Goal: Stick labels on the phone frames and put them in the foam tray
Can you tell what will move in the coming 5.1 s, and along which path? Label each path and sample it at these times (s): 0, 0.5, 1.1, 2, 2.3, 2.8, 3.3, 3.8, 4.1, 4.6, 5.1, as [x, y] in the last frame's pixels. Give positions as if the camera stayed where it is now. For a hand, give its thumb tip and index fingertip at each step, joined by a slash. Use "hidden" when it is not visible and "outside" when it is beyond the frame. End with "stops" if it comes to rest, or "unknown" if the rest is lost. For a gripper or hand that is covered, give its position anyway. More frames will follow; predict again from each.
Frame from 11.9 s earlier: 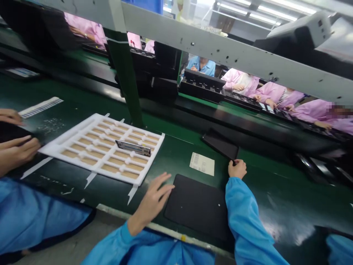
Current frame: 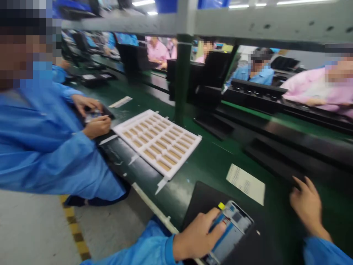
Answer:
phone frame: [229, 232] [224, 245] [228, 198] [228, 194] [229, 206] [235, 230] [236, 226] [237, 227] [236, 227] [238, 230] [215, 208]
left hand: [227, 225]/[230, 219] [237, 235]/[237, 235] [242, 193]/[240, 193] [238, 187]/[239, 185] [235, 207]/[234, 208] [245, 240]/[248, 239] [243, 226]/[244, 226] [246, 226]/[245, 227] [248, 231]/[246, 230] [233, 227]/[245, 226] [227, 195]/[231, 196]
right hand: [295, 181]/[289, 175] [259, 189]/[254, 183] [242, 182]/[239, 182] [278, 181]/[276, 185] [302, 225]/[303, 224] [255, 242]/[262, 239] [268, 242]/[270, 236] [263, 242]/[260, 245] [265, 252]/[250, 234] [259, 253]/[249, 236] [243, 177]/[241, 177]

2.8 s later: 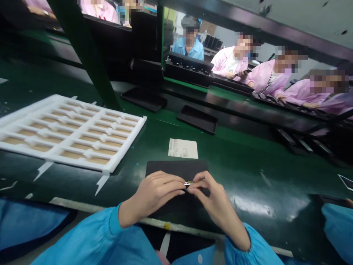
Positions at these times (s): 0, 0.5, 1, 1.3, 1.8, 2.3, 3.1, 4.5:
phone frame: [185, 186] [185, 184] [186, 184] [185, 184] [184, 186] [167, 176] [169, 178] [165, 177]
left hand: [181, 190]/[184, 188] [180, 180]/[182, 180] [183, 179]/[184, 181] [185, 182]/[185, 182] [175, 186]/[184, 180] [173, 163]/[177, 163] [173, 168]/[178, 166] [171, 166]/[177, 164]
right hand: [190, 187]/[194, 182] [197, 182]/[199, 177] [196, 183]/[194, 187] [198, 189]/[187, 184] [196, 193]/[187, 186] [185, 144]/[184, 144] [181, 156]/[179, 157] [188, 158]/[193, 156]

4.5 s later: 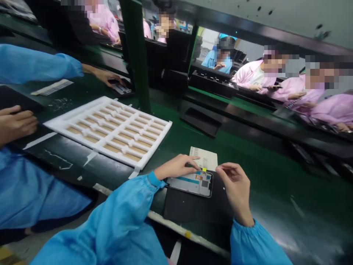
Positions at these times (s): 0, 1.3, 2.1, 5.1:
left hand: [197, 173]/[202, 171] [188, 188]/[190, 189] [180, 185]/[185, 184] unknown
right hand: [218, 167]/[222, 166] [196, 188]/[192, 186] [229, 198]/[228, 190] [206, 158]/[205, 159]

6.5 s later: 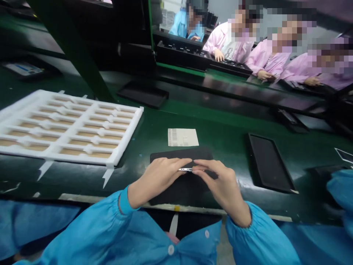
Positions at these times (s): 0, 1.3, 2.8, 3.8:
black plastic tray: [269, 162] [194, 109] [183, 95] [183, 95]
left hand: [187, 173]/[192, 163] [186, 164]/[184, 166] [186, 161]/[185, 162] [183, 172]/[190, 171]
right hand: [197, 169]/[194, 162] [211, 125]/[211, 119] [189, 164]/[189, 161] [200, 174]/[193, 170]

